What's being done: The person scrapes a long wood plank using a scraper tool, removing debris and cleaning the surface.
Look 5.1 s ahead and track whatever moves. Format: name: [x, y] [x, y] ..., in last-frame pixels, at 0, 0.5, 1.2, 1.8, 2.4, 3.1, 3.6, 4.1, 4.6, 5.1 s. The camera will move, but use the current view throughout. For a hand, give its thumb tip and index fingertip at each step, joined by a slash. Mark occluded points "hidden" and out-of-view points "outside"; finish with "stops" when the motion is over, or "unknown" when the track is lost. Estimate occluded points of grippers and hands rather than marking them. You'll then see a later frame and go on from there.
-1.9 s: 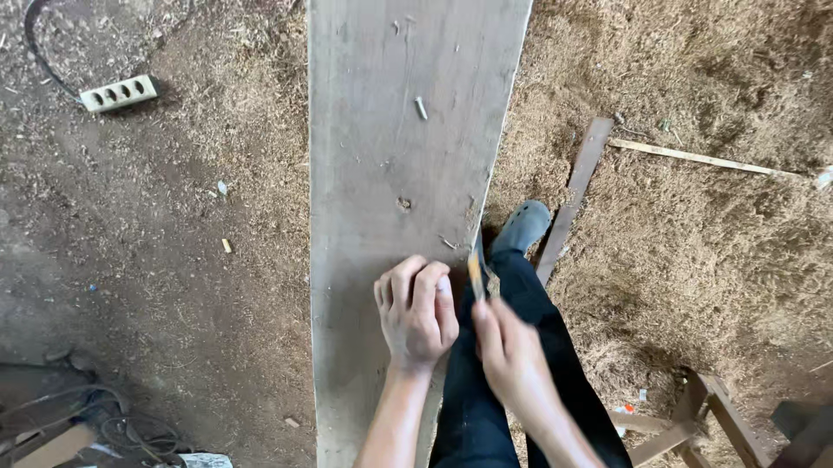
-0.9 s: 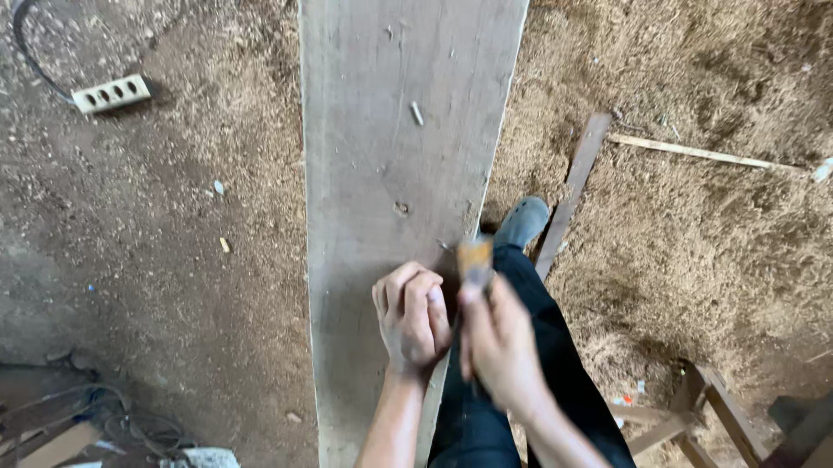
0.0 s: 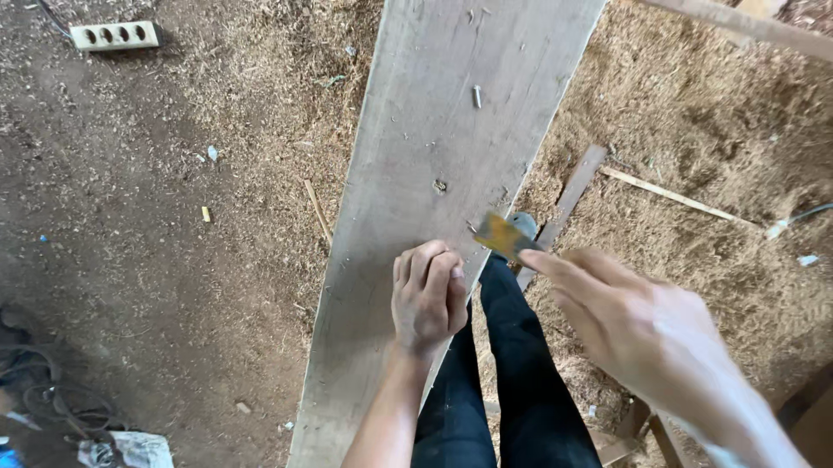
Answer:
rusty metal scraper with dark handle: [521, 248] [530, 269] [579, 240] [517, 218] [518, 234] [531, 183] [522, 214] [527, 210] [522, 212] [524, 224]
left hand: [455, 266]/[456, 259] [460, 265]/[461, 258] [472, 241]/[469, 236] [471, 231]/[470, 221] [476, 227]/[479, 214] [472, 225]/[476, 199] [490, 198]/[494, 185] [481, 205]/[491, 191] [492, 194]/[497, 185] [486, 200]/[492, 190]
right hand: [561, 300]/[537, 256] [567, 313]/[556, 275] [581, 268]/[567, 231] [516, 275]/[526, 232] [510, 271]/[525, 228] [514, 251]/[532, 205] [513, 267]/[527, 214] [506, 264]/[526, 213] [510, 258]/[527, 219] [516, 247]/[529, 202]

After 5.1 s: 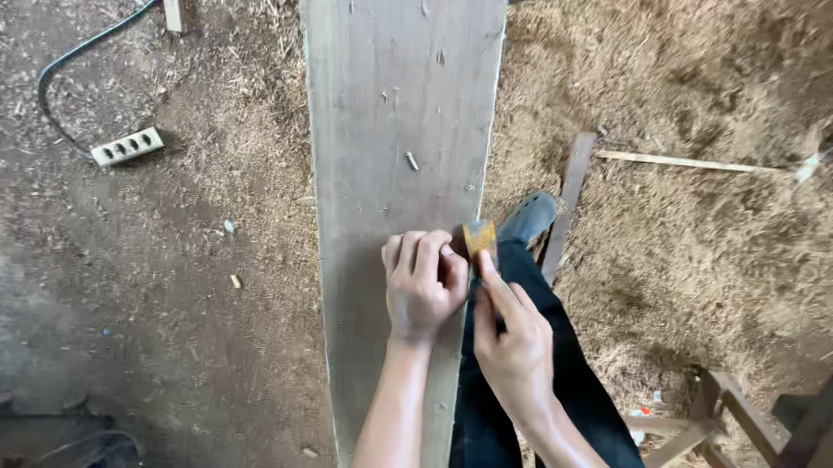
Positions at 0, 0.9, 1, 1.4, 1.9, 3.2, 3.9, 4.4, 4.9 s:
rusty metal scraper with dark handle: [483, 252] [492, 185] [495, 171] [491, 193] [502, 138] [412, 126] [492, 134] [507, 103] [503, 142]
left hand: [445, 234]/[447, 226] [448, 246]/[450, 233] [444, 226]/[445, 214] [443, 222]/[446, 212] [459, 161]/[456, 148] [427, 181]/[421, 178] [449, 156]/[442, 159] [443, 143]/[441, 130] [449, 144]/[447, 131]
right hand: [482, 274]/[482, 232] [489, 243]/[494, 199] [491, 226]/[498, 183] [482, 204]/[485, 159] [505, 209]/[511, 162] [467, 168]/[438, 120] [549, 180]/[525, 138] [496, 188]/[512, 124] [497, 210]/[509, 152]

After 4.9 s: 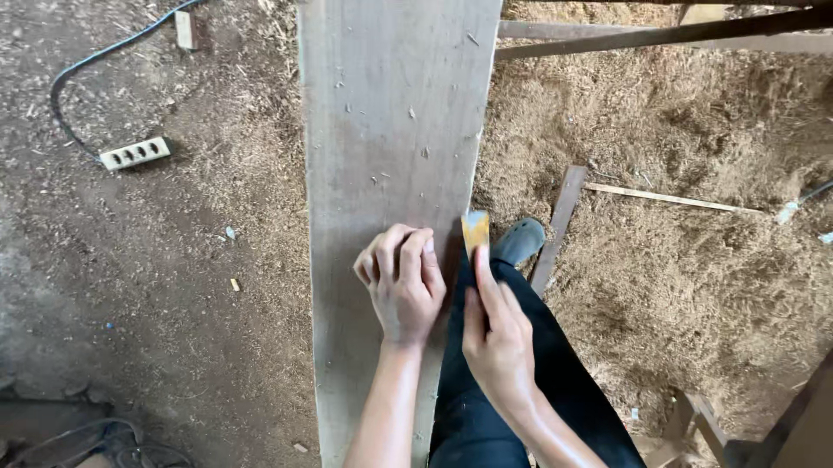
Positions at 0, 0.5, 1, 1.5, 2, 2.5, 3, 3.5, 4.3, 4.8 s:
rusty metal scraper with dark handle: [478, 243] [463, 234] [475, 222] [480, 191] [479, 210] [484, 153] [483, 168] [497, 87] [490, 136] [496, 102]
left hand: [430, 243]/[428, 234] [425, 241]/[423, 231] [430, 239]/[428, 228] [434, 235]/[436, 217] [437, 191]/[436, 167] [441, 197]/[440, 172] [440, 182]/[438, 141] [455, 154]/[451, 112] [443, 128]/[453, 100] [445, 139]/[453, 114]
right hand: [471, 301]/[481, 254] [462, 285]/[473, 235] [471, 257]/[481, 211] [472, 260]/[480, 212] [475, 246]/[481, 199] [481, 214]/[490, 160] [479, 209]/[486, 158] [485, 156]/[498, 102] [491, 168]/[500, 119] [493, 178]/[503, 123]

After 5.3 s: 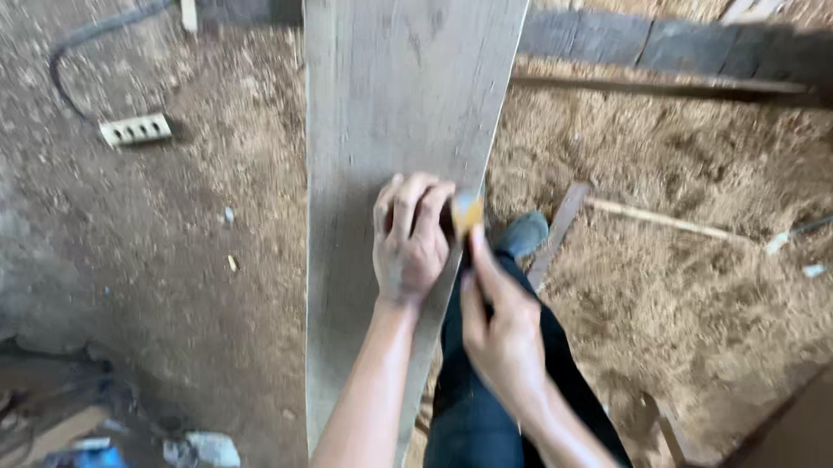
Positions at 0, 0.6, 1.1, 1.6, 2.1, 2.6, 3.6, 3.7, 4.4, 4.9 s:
rusty metal scraper with dark handle: [470, 226] [474, 250] [472, 232] [483, 217] [480, 230] [486, 223] [484, 230] [477, 239] [490, 212] [495, 161]
right hand: [472, 264]/[480, 217] [465, 291]/[477, 246] [464, 287]/[474, 243] [477, 283]/[489, 236] [477, 260]/[485, 207] [484, 292]/[490, 246] [483, 290]/[492, 246] [480, 268]/[489, 221] [488, 250]/[498, 198] [492, 229]/[502, 176]

